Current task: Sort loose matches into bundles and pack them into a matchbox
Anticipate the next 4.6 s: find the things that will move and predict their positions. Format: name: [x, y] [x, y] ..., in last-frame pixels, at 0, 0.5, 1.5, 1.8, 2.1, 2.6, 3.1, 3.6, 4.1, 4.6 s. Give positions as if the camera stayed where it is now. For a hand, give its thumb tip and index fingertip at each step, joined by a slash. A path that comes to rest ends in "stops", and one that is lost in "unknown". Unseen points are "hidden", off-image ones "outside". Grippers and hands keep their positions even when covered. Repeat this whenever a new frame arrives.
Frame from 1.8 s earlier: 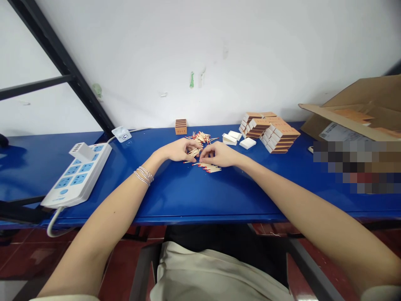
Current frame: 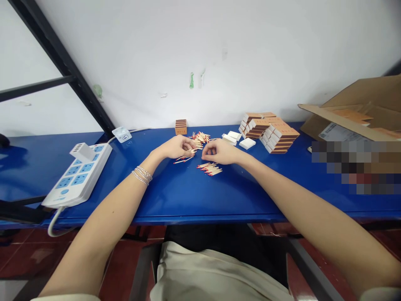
left hand: [195, 157]/[196, 152] [195, 158]/[198, 152] [199, 158]/[200, 151] [200, 160]/[201, 152] [199, 157]/[200, 151] [200, 157]/[203, 150] [199, 155]/[202, 151] [198, 153]/[202, 150] [195, 154]/[198, 149] [187, 152]/[192, 148]
right hand: [203, 159]/[203, 160] [206, 150]/[206, 152] [208, 162]/[210, 162] [201, 155]/[202, 156] [209, 162]/[210, 162] [199, 154]/[201, 154] [205, 152]/[205, 155] [203, 162]/[200, 163] [202, 159]/[200, 160] [198, 162]/[194, 164]

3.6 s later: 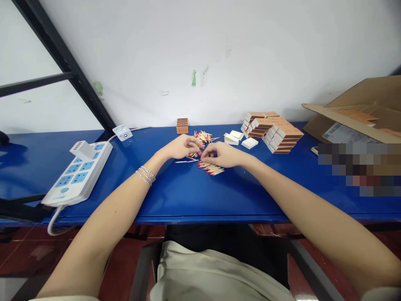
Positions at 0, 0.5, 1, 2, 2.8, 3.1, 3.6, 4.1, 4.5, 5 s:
left hand: [200, 152]/[204, 149] [197, 153]/[200, 148] [189, 151]/[194, 147] [185, 150]/[185, 151] [195, 154]/[192, 155] [194, 154]/[192, 155] [197, 144]/[196, 145] [195, 146]/[192, 146] [194, 154]/[192, 156] [193, 152]/[192, 155]
right hand: [205, 161]/[202, 162] [204, 158]/[202, 159] [200, 161]/[196, 163] [195, 158]/[195, 157] [210, 158]/[208, 159] [210, 154]/[209, 155] [203, 153]/[202, 152] [207, 152]/[206, 152] [208, 156]/[201, 156] [207, 155]/[205, 157]

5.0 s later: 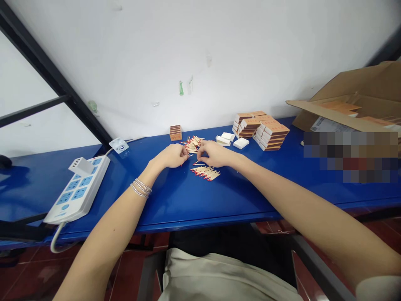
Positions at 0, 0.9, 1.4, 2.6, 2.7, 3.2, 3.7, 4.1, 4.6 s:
bundle of red-tipped matches: [206, 173] [206, 173] [206, 173] [201, 175] [201, 175] [198, 176] [202, 175] [205, 172] [200, 167]
white matchbox tray: [223, 140] [223, 140] [223, 140] [223, 140] [223, 140] [223, 140] [223, 140] [221, 139] [223, 167]
left hand: [187, 158]/[186, 161] [183, 164]/[179, 164] [193, 163]/[192, 165] [202, 168]/[195, 171] [202, 170]/[195, 171] [192, 188]/[192, 171] [198, 186]/[190, 173] [215, 181]/[195, 169] [203, 173]/[193, 169]
right hand: [201, 159]/[199, 161] [200, 168]/[197, 170] [202, 155]/[196, 156] [214, 177]/[204, 162] [217, 172]/[207, 159] [200, 177]/[197, 178] [203, 172]/[200, 173] [222, 141]/[220, 137] [230, 172]/[225, 170]

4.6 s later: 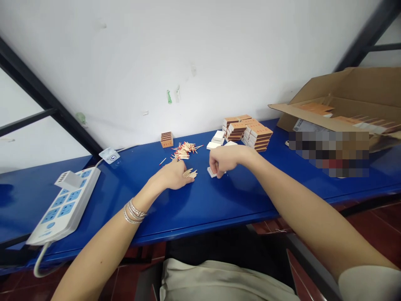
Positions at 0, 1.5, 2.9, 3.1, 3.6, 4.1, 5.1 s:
white matchbox tray: [214, 171] [209, 180] stops
left hand: [195, 180]/[185, 176] [191, 178]/[185, 167] [187, 180]/[186, 164] [188, 179]/[186, 167] [191, 175]/[187, 172] [187, 172]/[186, 172] [190, 172]/[193, 171]
right hand: [220, 177]/[216, 175] [198, 174]/[192, 164] [193, 177]/[187, 165] [191, 176]/[187, 167] [190, 175]/[189, 171] [194, 171]/[193, 172] [199, 173]/[203, 175]

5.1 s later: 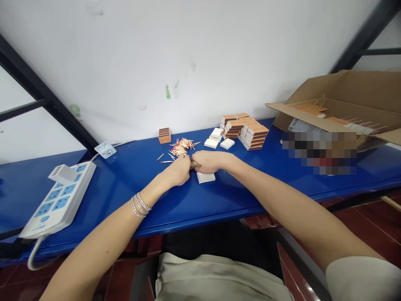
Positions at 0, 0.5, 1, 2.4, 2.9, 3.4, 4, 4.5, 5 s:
bundle of red-tipped matches: [194, 165] [195, 164] [201, 162] [205, 173] stops
left hand: [187, 168]/[190, 167] [188, 169]/[191, 168] [192, 168]/[194, 169] [198, 177]/[201, 171] [202, 183]/[199, 170] [202, 181]/[200, 167] [200, 166]/[196, 170] [203, 174]/[196, 176] [206, 175]/[196, 178]
right hand: [196, 168]/[200, 171] [197, 167]/[199, 169] [201, 166]/[204, 167] [211, 177]/[208, 171] [212, 189]/[205, 170] [212, 184]/[206, 168] [206, 175]/[205, 169] [205, 178]/[204, 168] [211, 184]/[204, 168]

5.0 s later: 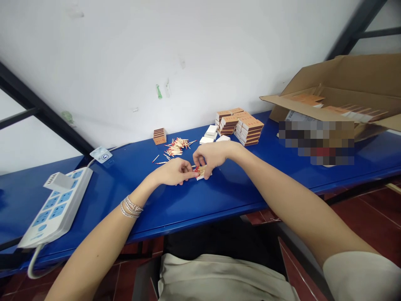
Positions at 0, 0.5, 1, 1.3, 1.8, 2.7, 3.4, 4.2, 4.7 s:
bundle of red-tipped matches: [200, 171] [205, 157] [207, 157] [204, 158] [200, 167] stops
white matchbox tray: [202, 174] [206, 158] [208, 158] [205, 159] [200, 167] stops
left hand: [201, 175]/[192, 178] [192, 160]/[185, 167] [188, 173]/[185, 166] [184, 168]/[183, 169] [185, 164]/[185, 165] [183, 162]/[183, 162] [180, 159]/[180, 161] [197, 164]/[194, 164] [188, 156]/[185, 159]
right hand: [206, 183]/[200, 168] [208, 165]/[204, 155] [211, 165]/[207, 156] [208, 166]/[204, 157] [198, 171]/[196, 161] [193, 171]/[189, 165] [192, 164]/[190, 163] [205, 155]/[202, 154] [204, 164]/[202, 159]

